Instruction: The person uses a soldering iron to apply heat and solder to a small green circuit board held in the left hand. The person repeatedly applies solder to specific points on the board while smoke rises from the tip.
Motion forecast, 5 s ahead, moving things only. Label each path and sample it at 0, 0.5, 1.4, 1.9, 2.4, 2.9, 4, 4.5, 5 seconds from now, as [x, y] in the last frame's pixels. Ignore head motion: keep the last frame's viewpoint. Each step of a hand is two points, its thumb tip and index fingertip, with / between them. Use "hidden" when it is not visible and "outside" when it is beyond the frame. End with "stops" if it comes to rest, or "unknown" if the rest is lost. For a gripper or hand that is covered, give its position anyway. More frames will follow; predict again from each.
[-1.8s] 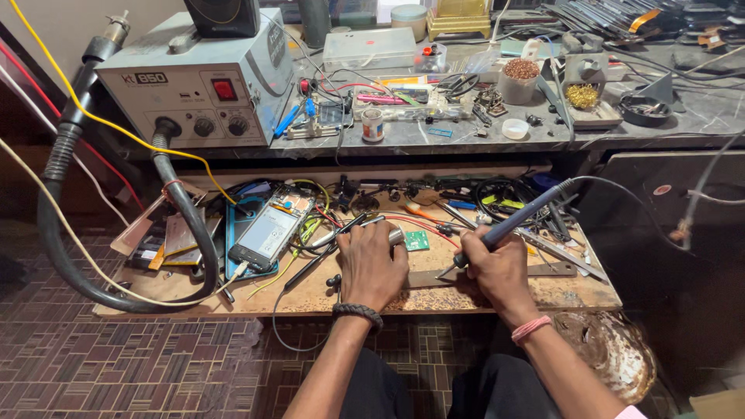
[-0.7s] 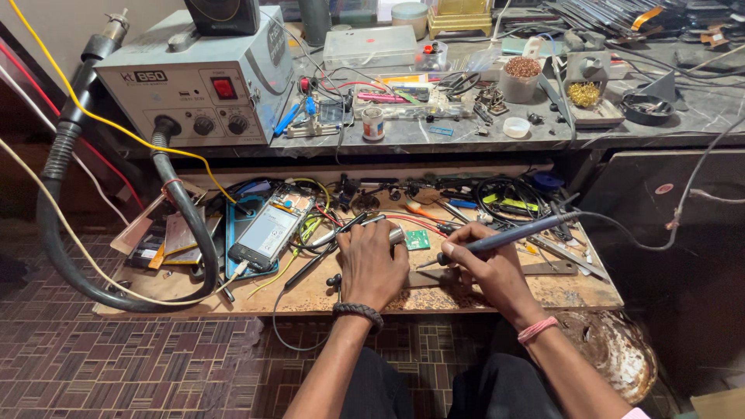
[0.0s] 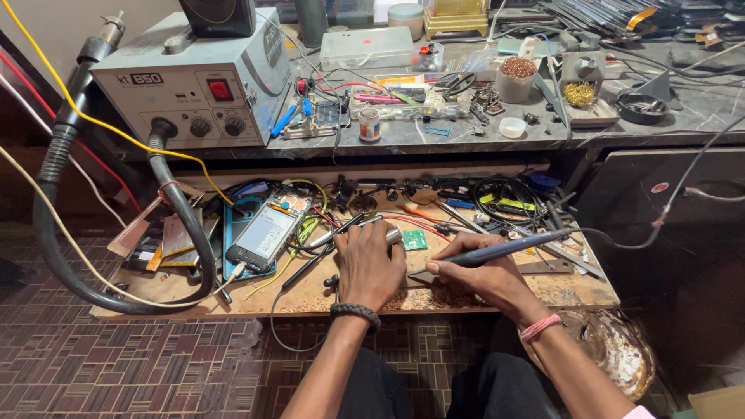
blue-grey soldering iron: [491, 251] [508, 244] [501, 253] [504, 258] [518, 248] [516, 238] [490, 250] [503, 246] [627, 182]
right hand: [433, 266]/[436, 265] [447, 256]/[458, 264] [445, 268]/[455, 267] [447, 273]/[451, 269] [457, 268]/[471, 270] [464, 226]/[466, 244] [447, 242]/[444, 227] [479, 235]/[459, 220] [637, 168]/[615, 148]

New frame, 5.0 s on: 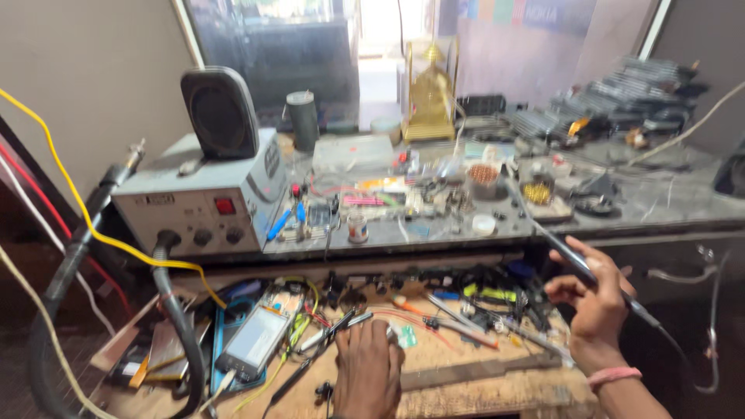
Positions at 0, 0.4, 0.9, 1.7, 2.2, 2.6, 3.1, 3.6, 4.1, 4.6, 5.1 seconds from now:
blue-grey soldering iron: [589, 275] [610, 248] [550, 227] [574, 189] [582, 183] [582, 185] [561, 216] [580, 232] [485, 326] [491, 315] [483, 330]
right hand: [595, 263]/[573, 244] [606, 231]/[599, 237] [539, 226]/[541, 214] [561, 190]/[566, 194] [569, 171]/[566, 178] [559, 173]/[564, 182] [547, 217]/[561, 215] [671, 178]/[582, 213] [482, 312]/[480, 321] [466, 308]/[464, 311] [445, 325]/[440, 311]

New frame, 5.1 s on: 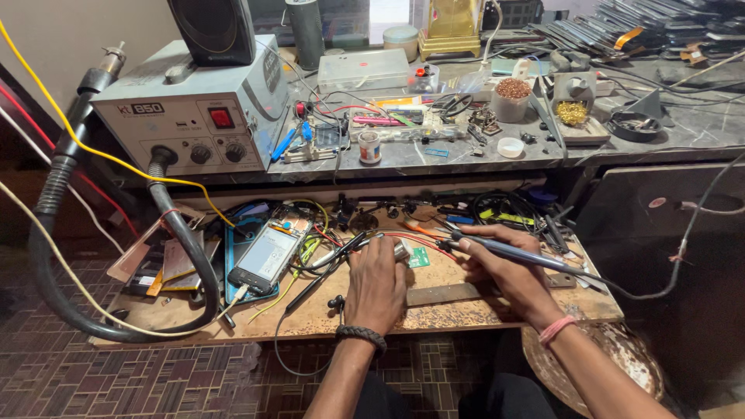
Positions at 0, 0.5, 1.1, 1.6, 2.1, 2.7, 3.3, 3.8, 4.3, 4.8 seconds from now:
blue-grey soldering iron: [503, 249] [499, 258] [479, 265] [490, 259] [498, 262] stops
solder wire spool with white ends: [398, 251] [396, 242] [406, 200] [443, 240] [447, 251] [408, 237] [401, 241] [401, 240] [403, 238] [395, 242]
left hand: [399, 260]/[396, 252] [407, 247]/[395, 252] [419, 194]/[414, 187] [453, 241]/[443, 234] [447, 264]/[446, 242] [416, 244]/[412, 240] [401, 256]/[398, 248] [429, 266]/[395, 245] [423, 272]/[399, 246] [420, 273]/[392, 249]
right hand: [463, 243]/[458, 230] [464, 245]/[455, 236] [439, 290]/[444, 247] [457, 261]/[449, 243] [460, 259]/[452, 251] [464, 249]/[453, 249] [471, 252]/[460, 240] [472, 253]/[461, 243] stops

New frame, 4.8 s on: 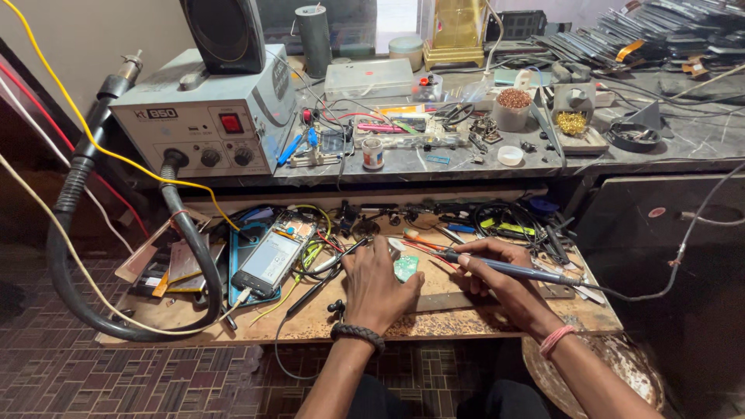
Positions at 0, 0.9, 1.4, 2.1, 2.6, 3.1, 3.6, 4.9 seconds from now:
solder wire spool with white ends: [392, 248] [399, 248] [403, 253] [403, 260] stops
small green circuit board: [405, 269] [415, 265] stops
left hand: [417, 279]/[389, 255] [418, 269]/[397, 257] [404, 266]/[399, 262] [403, 269]/[398, 257] stops
right hand: [463, 259]/[455, 253] [459, 263]/[455, 256] [460, 262]/[452, 254] [452, 270]/[448, 259] stops

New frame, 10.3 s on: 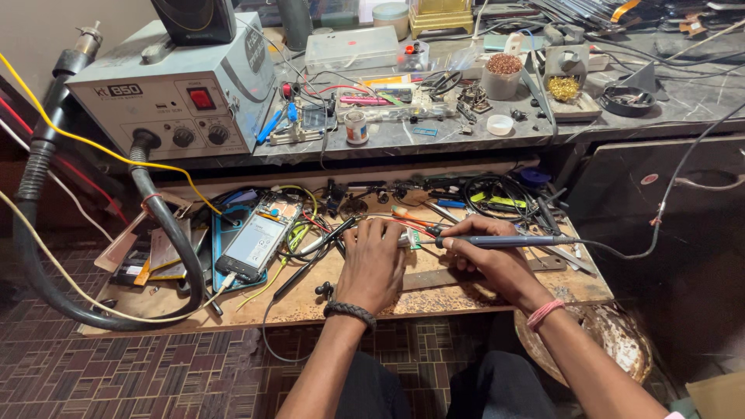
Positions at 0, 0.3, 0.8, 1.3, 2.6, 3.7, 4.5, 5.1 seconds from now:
blue-grey soldering iron: [498, 242] [498, 242] [492, 239] [481, 251] [478, 250] [500, 246] stops
solder wire spool with white ends: [402, 240] [402, 239] [404, 237] [416, 245] [409, 242] [396, 238] stops
right hand: [447, 243]/[444, 241] [447, 242]/[444, 239] [445, 235]/[439, 230] [437, 249]/[426, 237] [437, 242]/[437, 244] [451, 239]/[447, 230] [447, 242]/[451, 242] [449, 240]/[450, 241]

